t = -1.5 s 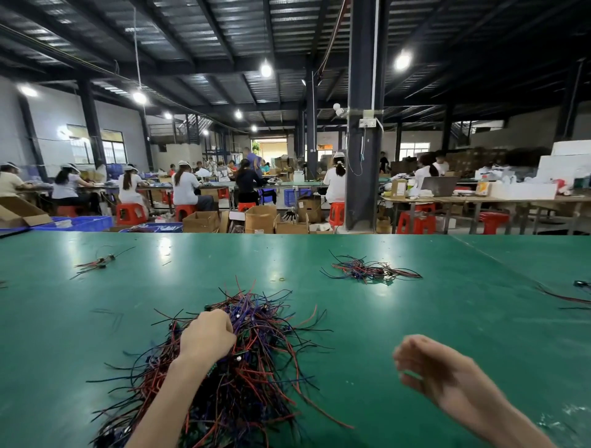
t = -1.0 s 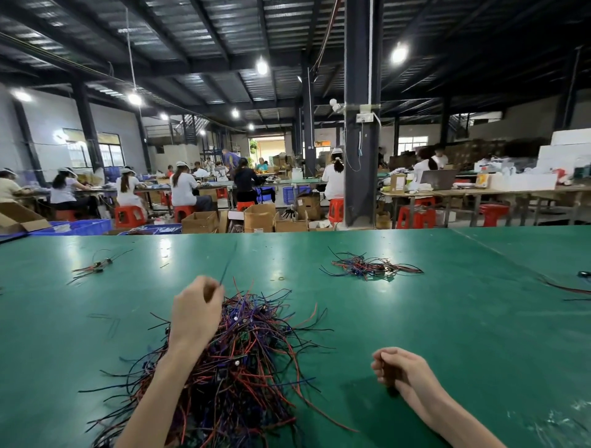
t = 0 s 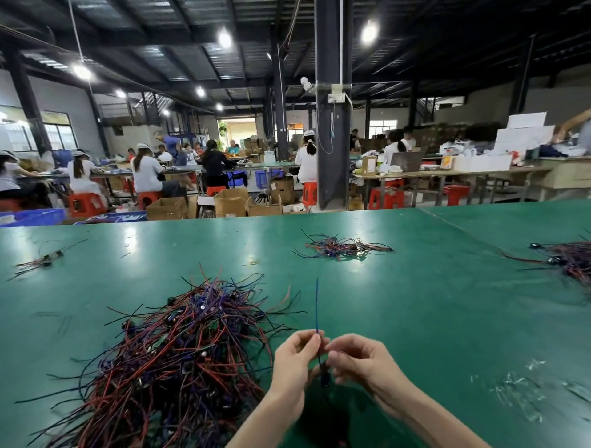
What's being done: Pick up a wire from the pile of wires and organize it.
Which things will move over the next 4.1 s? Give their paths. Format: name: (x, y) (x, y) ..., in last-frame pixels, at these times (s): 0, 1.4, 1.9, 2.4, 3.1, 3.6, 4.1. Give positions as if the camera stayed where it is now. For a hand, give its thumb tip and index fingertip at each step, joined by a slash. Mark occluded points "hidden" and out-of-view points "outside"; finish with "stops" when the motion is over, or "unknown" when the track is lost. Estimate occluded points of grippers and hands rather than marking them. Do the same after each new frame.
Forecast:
wire harness with small black module and blue, red and black leads: (324, 374) (336, 380) (313, 381) (338, 389) (344, 397) (342, 393) (339, 396)
left hand: (319, 338)/(323, 338) (343, 370)/(351, 376) (323, 373)/(325, 378) (344, 366)/(347, 373) (354, 377)/(355, 385) (356, 372)/(357, 381) (350, 374)/(355, 382)
right hand: (327, 362)/(325, 352) (340, 345)/(336, 352) (332, 352)/(331, 359) (337, 343)/(337, 358) (361, 331)/(364, 337) (369, 321)/(373, 328) (367, 323)/(370, 331)

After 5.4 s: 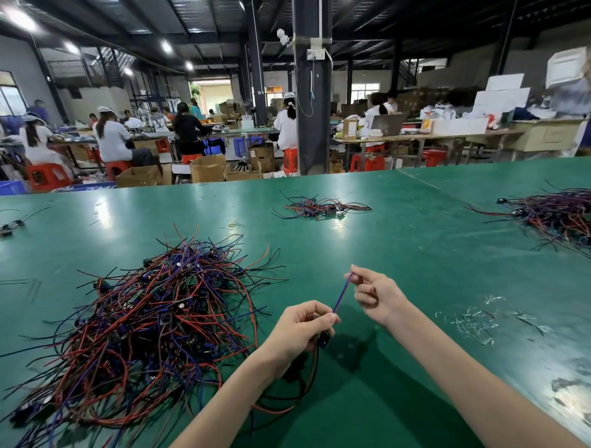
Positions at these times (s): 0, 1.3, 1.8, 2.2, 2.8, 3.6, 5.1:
wire harness with small black module and blue, red and black leads: (323, 339) (325, 345) (325, 346) (323, 341) (325, 344) (300, 296) (328, 274)
left hand: (335, 315)/(338, 323) (337, 320)/(341, 328) (339, 324)/(340, 329) (333, 318)/(335, 325) (335, 321)/(337, 327) (290, 277)/(293, 279) (293, 312)/(300, 301)
right hand: (350, 270)/(351, 275) (354, 274)/(345, 279) (346, 267)/(354, 276) (347, 268)/(350, 274) (352, 271)/(346, 274) (298, 311)/(298, 317) (332, 285)/(328, 293)

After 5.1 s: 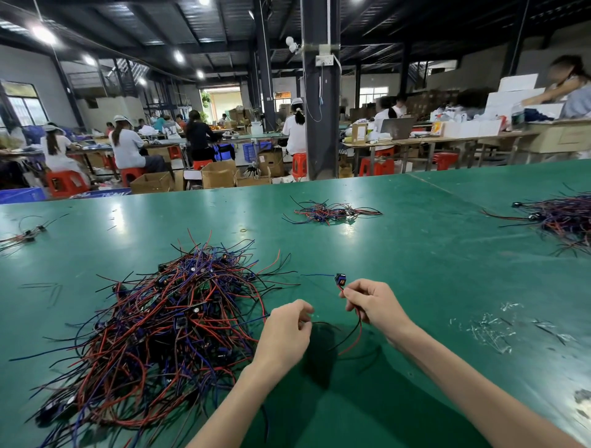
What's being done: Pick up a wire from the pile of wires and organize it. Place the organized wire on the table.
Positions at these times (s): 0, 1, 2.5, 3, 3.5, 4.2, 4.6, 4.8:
wire harness with small black module and blue, red and black leads: (341, 280) (345, 275) (351, 230) stops
wire harness with small black module and blue, red and black leads: hidden hidden (247, 277) (247, 278) (249, 276) (296, 295) (323, 311) (319, 312)
left hand: (305, 318)/(312, 306) (327, 321)/(320, 292) unknown
right hand: (344, 291)/(340, 299) (357, 274)/(351, 274) (281, 295)/(282, 291) (304, 303)/(287, 312) (303, 294)/(299, 294) (356, 338)/(354, 337) (329, 320)/(326, 337) (325, 321)/(315, 331)

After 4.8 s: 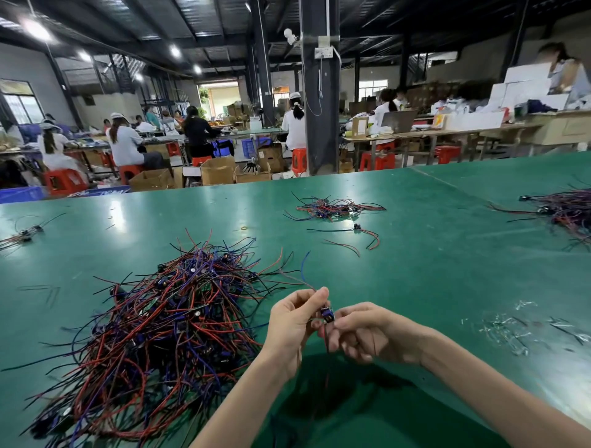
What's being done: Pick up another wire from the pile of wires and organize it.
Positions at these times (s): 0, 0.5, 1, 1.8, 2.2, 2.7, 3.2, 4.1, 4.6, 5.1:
wire harness with small black module and blue, red and black leads: (326, 315) (333, 325) (339, 327) (342, 326) (346, 330) (345, 326) (346, 326) (349, 331) stops
left hand: (330, 293)/(323, 303) (326, 293)/(317, 310) (322, 295)/(318, 303) (319, 299)/(314, 307) (327, 301)/(320, 310) (325, 299)/(319, 308) (300, 285)/(303, 296) (293, 277)/(285, 292) (279, 272)/(279, 273) (276, 275)/(266, 280)
right hand: (333, 325)/(322, 335) (320, 303)/(307, 327) (325, 315)/(329, 321) (330, 318)/(330, 326) (335, 324)/(337, 330) (328, 315)/(336, 326) (333, 318)/(340, 326) (335, 328)/(341, 333) stops

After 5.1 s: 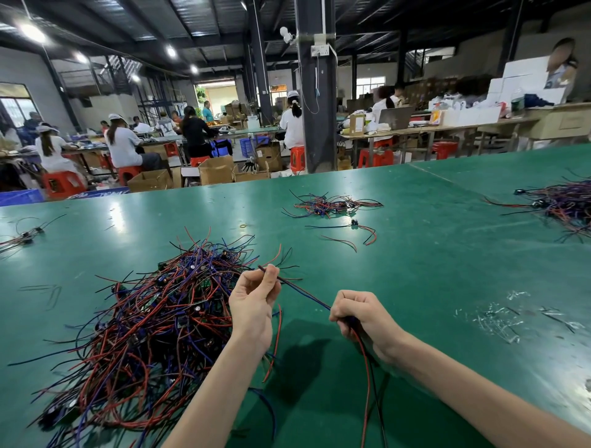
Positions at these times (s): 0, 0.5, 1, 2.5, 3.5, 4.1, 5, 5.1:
wire harness with small black module and blue, red and black leads: (347, 320) (341, 326) (335, 339) (343, 333) (343, 334) (346, 328) (338, 296) (338, 296)
left hand: (273, 270)/(264, 275) (271, 267)/(268, 281) (267, 272)/(272, 278) (272, 267)/(268, 277) (267, 267)/(265, 276) (268, 266)/(266, 269) (337, 309)/(342, 311) (337, 309)/(342, 311)
right hand: (332, 315)/(336, 320) (323, 323)/(326, 330) (318, 337)/(323, 343) (327, 330)/(330, 339) (327, 330)/(329, 337) (327, 323)/(334, 328) (334, 314)/(328, 292) (333, 314)/(330, 292)

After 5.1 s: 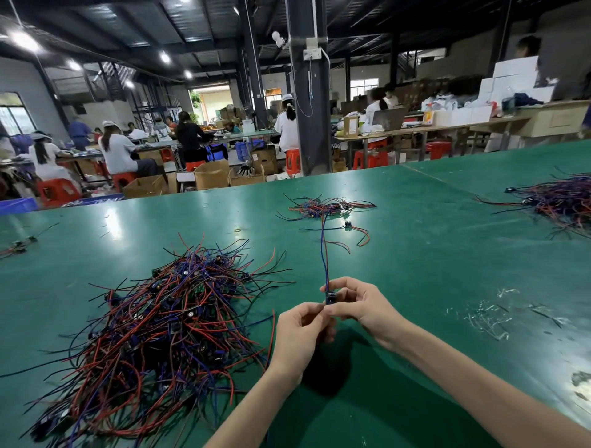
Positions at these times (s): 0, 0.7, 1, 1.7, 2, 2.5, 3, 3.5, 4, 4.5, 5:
wire harness with small black module and blue, red and black leads: (330, 297) (329, 295) (330, 289) (332, 290) (332, 290) (341, 284) (347, 281) (365, 272) stops
left hand: (330, 311)/(334, 313) (325, 312)/(330, 311) (329, 312)/(332, 308) (332, 318)/(333, 313) (334, 317)/(341, 316) (339, 322)/(349, 324) (344, 323)/(349, 333) (343, 318)/(349, 328) (339, 320)/(344, 326) (339, 321)/(333, 332) (335, 329)/(333, 340)
right hand: (325, 315)/(322, 294) (321, 310)/(322, 289) (323, 302)/(323, 282) (323, 308)/(323, 284) (325, 304)/(324, 285) (330, 297)/(333, 279) (337, 295)/(341, 279) (353, 285)/(360, 272) (355, 282)/(360, 270) stops

